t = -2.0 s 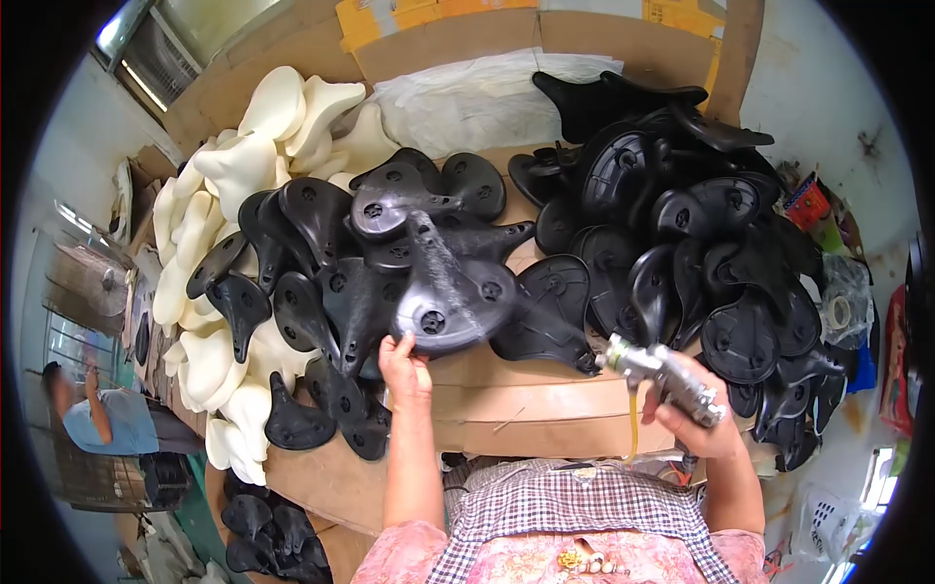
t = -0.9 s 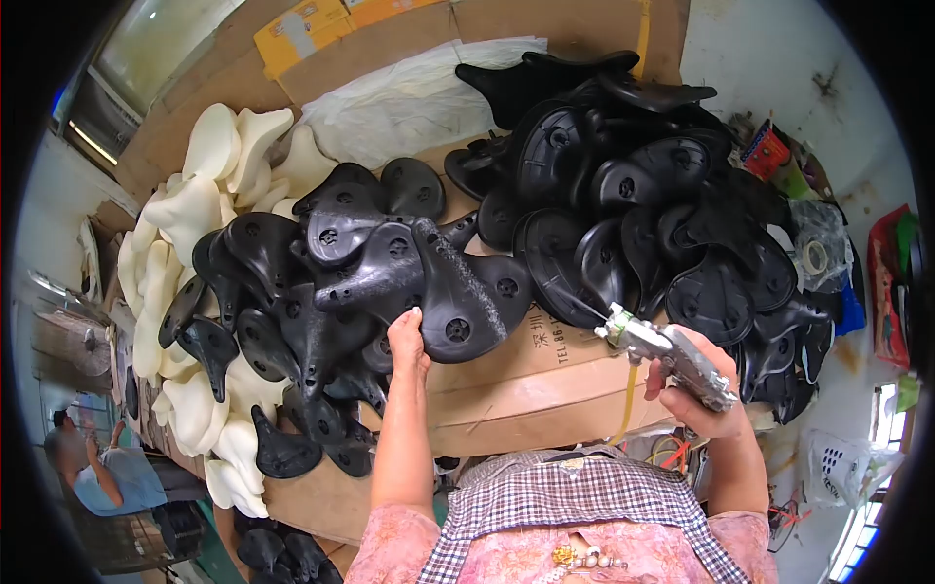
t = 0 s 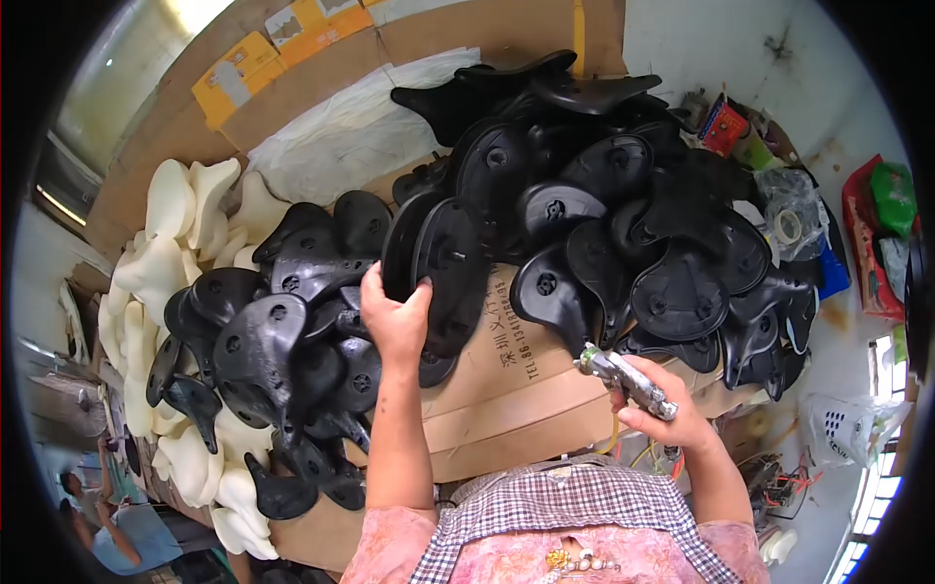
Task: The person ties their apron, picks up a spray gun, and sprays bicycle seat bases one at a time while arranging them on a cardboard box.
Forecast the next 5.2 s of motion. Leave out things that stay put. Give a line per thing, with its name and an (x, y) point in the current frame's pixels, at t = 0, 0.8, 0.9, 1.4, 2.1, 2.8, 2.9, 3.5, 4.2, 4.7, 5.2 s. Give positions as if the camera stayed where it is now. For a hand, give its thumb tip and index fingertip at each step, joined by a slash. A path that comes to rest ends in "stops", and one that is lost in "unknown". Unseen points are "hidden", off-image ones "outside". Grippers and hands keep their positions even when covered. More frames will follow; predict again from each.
metal spray gun: (628, 381) (646, 396) (633, 395) (638, 391) (640, 397) (639, 408) (657, 398) (642, 427) (813, 390) (632, 291) (564, 279)
black plastic seat base: (447, 263) (469, 318) (465, 315) (427, 343) (218, 323) (218, 323) hidden hidden hidden hidden hidden
black plastic seat base: (412, 255) (426, 333) (426, 333) (426, 333) (460, 319) (300, 284) (260, 275) (271, 285) stops
black plastic seat base: (551, 296) (551, 296) (551, 296) (551, 296) (551, 296) (551, 296) (551, 296) (420, 291) (274, 267) (202, 272) (214, 261)
black plastic seat base: hidden hidden hidden hidden hidden hidden hidden hidden (465, 203) (468, 194) (405, 216)
black plastic seat base: hidden hidden hidden hidden hidden hidden hidden hidden hidden (487, 205) (429, 226)
left hand: (430, 283)/(405, 263) (475, 351)/(473, 365) (466, 342)/(466, 349) (406, 354)/(409, 348) (444, 352)/(438, 351) (305, 347)/(312, 334) (343, 335)/(353, 325) (363, 304)/(358, 297) (240, 334)/(249, 322) (458, 209)/(442, 198) (421, 280)/(386, 250)
right hand: (620, 419)/(619, 360) (638, 438)/(633, 373) (630, 439)/(624, 374) (632, 439)/(623, 373) (634, 436)/(626, 377) (635, 446)/(626, 390) (648, 438)/(646, 377) (639, 460)/(626, 409) (807, 434)/(821, 364) (632, 328)/(617, 271) (564, 309)/(547, 263)

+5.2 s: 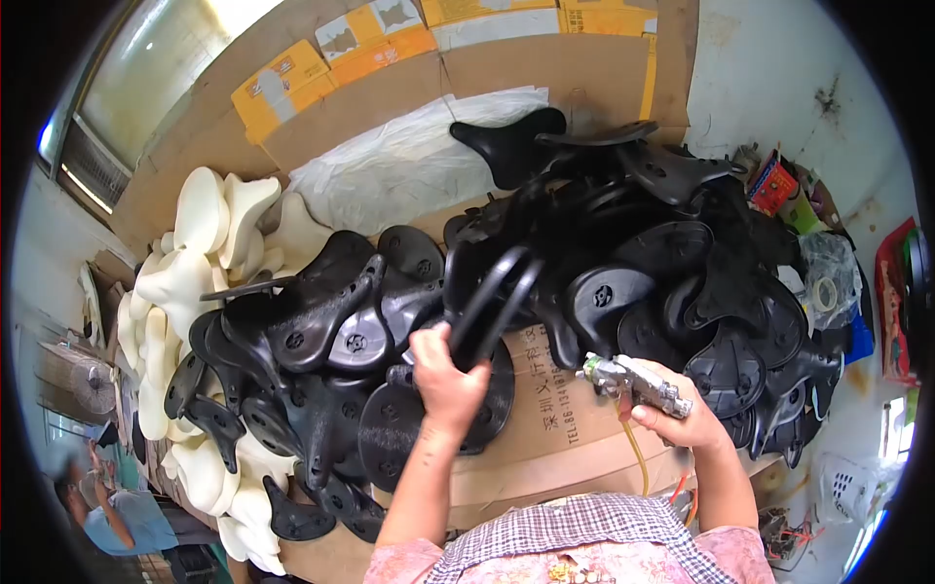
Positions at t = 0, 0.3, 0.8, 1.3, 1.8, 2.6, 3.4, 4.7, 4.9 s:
metal spray gun: (637, 384) (653, 414) (622, 441) (633, 451) (602, 417) (615, 430) (663, 444) (649, 444) (652, 442)
black plastic seat base: (479, 296) (444, 346) (441, 344) (469, 323) (470, 323) (357, 326) (250, 328) hidden hidden
black plastic seat base: (505, 311) (534, 363) (509, 439) (509, 439) (509, 439) (509, 439) (509, 439) (520, 438) (503, 450)
black plastic seat base: hidden hidden (540, 341) (540, 341) (540, 341) (540, 341) (539, 335) (230, 309) (264, 318)
left hand: (483, 356)/(450, 322) (550, 403)/(502, 363) (379, 366)/(364, 370) (450, 289)/(425, 274) (461, 298)/(439, 263) (315, 317)/(304, 316) (512, 303)/(506, 304) (461, 402)/(449, 388) (436, 386)/(427, 376)
right hand: (633, 414)/(623, 365) (644, 442)/(643, 392) (616, 466)/(612, 423) (623, 477)/(621, 431) (596, 453)/(589, 398) (610, 474)/(603, 410) (657, 484)/(655, 422) (640, 482)/(642, 419) (641, 480)/(644, 420)

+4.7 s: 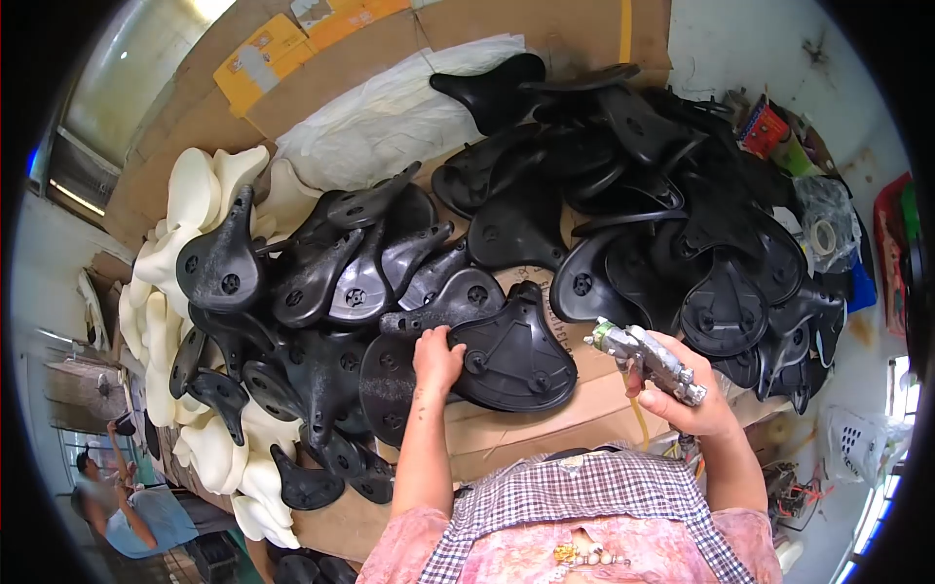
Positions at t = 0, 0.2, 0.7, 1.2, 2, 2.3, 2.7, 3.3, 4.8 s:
metal spray gun: (647, 359) (650, 356) (669, 367) (675, 398) (665, 372) (670, 381) (675, 351) (647, 306) (666, 317)
black plastic seat base: (511, 358) (476, 337) (490, 285) (487, 289) (202, 255) (203, 207) stops
black plastic seat base: (222, 263) (253, 259) (253, 259) (253, 259) hidden hidden hidden hidden hidden
black plastic seat base: hidden hidden (488, 229) (488, 229) (508, 268) (511, 265) (467, 279) (230, 261) hidden
black plastic seat base: hidden hidden hidden hidden hidden (473, 173) (473, 173) (478, 164) (226, 188)
left hand: (457, 343)/(445, 329) (427, 319)/(417, 310) (444, 297)/(425, 297) (452, 323)/(448, 316) (464, 282)/(448, 266) (474, 265)/(473, 253) (430, 274)/(435, 264) (453, 205)/(448, 182) (337, 218)/(350, 214)
right hand: (642, 400)/(637, 333) (643, 398)/(640, 333) (660, 405)/(657, 343) (667, 431)/(662, 374) (658, 413)/(656, 348) (663, 418)/(657, 363) (664, 405)/(662, 331) (642, 344)/(638, 291) (654, 362)/(652, 297)

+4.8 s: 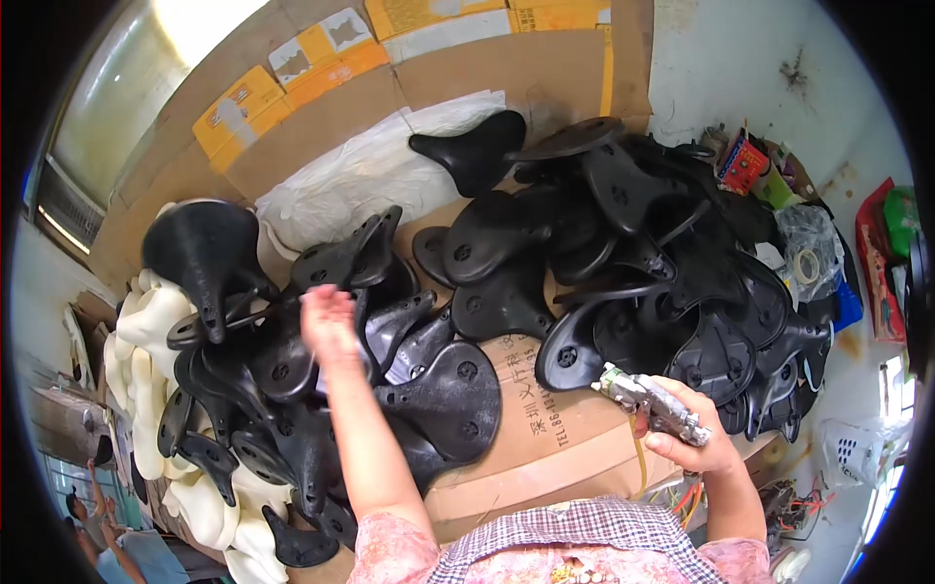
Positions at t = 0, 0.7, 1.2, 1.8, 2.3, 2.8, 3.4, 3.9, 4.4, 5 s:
metal spray gun: (653, 403) (641, 392) (643, 432) (643, 384) (662, 406) (634, 377) (624, 342) (659, 426) (670, 379) (638, 373)
black plastic seat base: (206, 257) (229, 260) (229, 260) hidden hidden hidden hidden hidden hidden hidden
black plastic seat base: (497, 235) (405, 258) (354, 298) (264, 238) stops
black plastic seat base: (501, 302) (501, 302) (501, 302) (463, 290) (408, 318) (219, 220) (192, 261) (192, 261) hidden hidden
black plastic seat base: (435, 254) (435, 254) (435, 254) (435, 254) (435, 254) (435, 254) (468, 252) (455, 336) (232, 219) (229, 211)
black plastic seat base: hidden (510, 217) (510, 217) (510, 217) (510, 217) (510, 217) (510, 217) (510, 217) (510, 217) (448, 246)
left hand: (319, 295)/(331, 291) (353, 271)/(350, 263) (298, 325)/(302, 312) (428, 297)/(421, 290) (361, 312)/(355, 306) (386, 244)/(386, 244) (412, 254)/(413, 250) (413, 376)/(406, 346) (375, 285)/(361, 272) (410, 276)/(410, 270)
right hand: (642, 447)/(639, 383) (638, 429)/(626, 373) (642, 471)/(633, 409) (637, 427)/(631, 369) (655, 453)/(652, 386) (631, 416)/(623, 362) (620, 380)/(614, 329) (652, 462)/(648, 402) (663, 416)/(659, 357) (636, 404)/(628, 353)

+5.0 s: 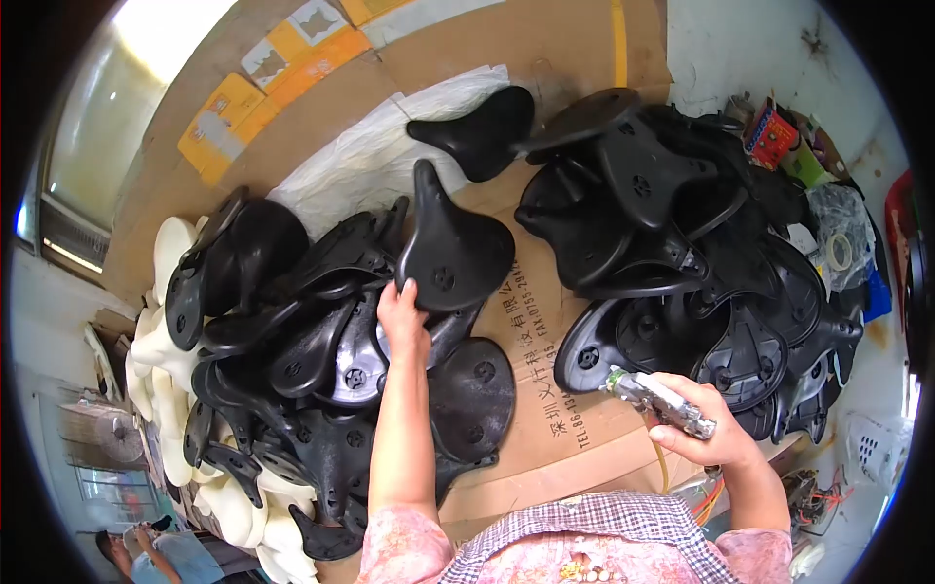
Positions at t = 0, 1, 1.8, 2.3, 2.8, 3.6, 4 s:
metal spray gun: (660, 401) (644, 338) (660, 402) (668, 504) (703, 514) (708, 529) (729, 547)
black plastic seat base: (451, 248) (267, 276) (267, 276) hidden hidden hidden hidden
black plastic seat base: (478, 133) (478, 133) (487, 312) (462, 351) (467, 399) (515, 421) (515, 421)
black plastic seat base: (592, 350) (592, 350) (592, 350) (592, 350) (592, 350) (511, 362) (501, 364)
left hand: (415, 280)/(414, 272) (441, 153)/(438, 163) (447, 294)/(437, 258) (428, 364)/(428, 338) (427, 394)/(415, 373) (479, 393)/(464, 344) (463, 386)/(455, 352)
right hand: (655, 436)/(650, 377) (641, 370)/(633, 321) (655, 445)/(648, 381) (661, 530)/(656, 485) (684, 545)/(693, 496) (696, 556)/(701, 513) (710, 573)/(723, 537)

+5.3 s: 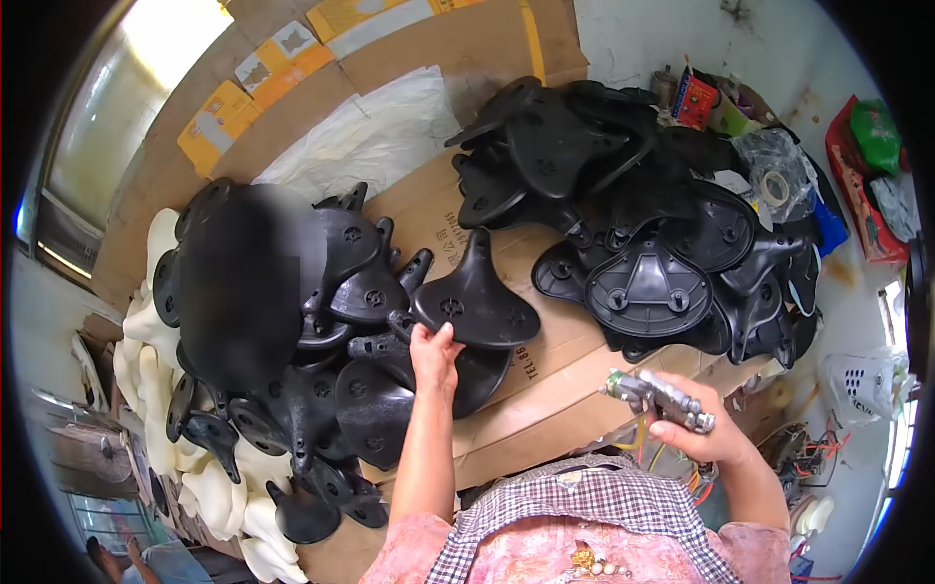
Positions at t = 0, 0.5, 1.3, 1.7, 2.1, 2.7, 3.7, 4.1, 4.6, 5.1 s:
metal spray gun: (660, 399) (660, 439) (714, 248) (659, 223) (677, 251) (714, 252) (674, 273) (701, 290) (686, 309) (682, 298)
black plastic seat base: (475, 301) (440, 326) (378, 326) (351, 326) (351, 326) (351, 326) hidden hidden hidden hidden
black plastic seat base: (489, 190) (489, 190) (491, 185) (457, 238) (444, 249) (286, 216) hidden hidden hidden hidden
black plastic seat base: hidden hidden hidden (527, 203) (527, 203) (527, 203) (465, 267) (279, 235) (282, 249) hidden
black plastic seat base: (555, 146) (555, 146) (555, 146) (555, 146) (555, 146) (555, 146) (555, 146) (555, 146) (489, 214) (393, 210)
left hand: (450, 323)/(441, 313) (439, 358)/(424, 349) (455, 220)/(455, 220) (428, 295)/(420, 285) (415, 307)/(407, 300) (475, 235)/(466, 225) (423, 299)/(422, 292) (421, 264)/(427, 261) (439, 232)/(437, 219) (342, 271)/(340, 258)
right hand: (655, 437)/(647, 378) (659, 473)/(652, 410) (721, 284)/(696, 239) (667, 257)/(645, 211) (687, 291)/(663, 239) (718, 285)/(701, 239) (674, 317)/(660, 255) (700, 331)/(686, 276) (692, 344)/(674, 295) (690, 337)/(671, 279)

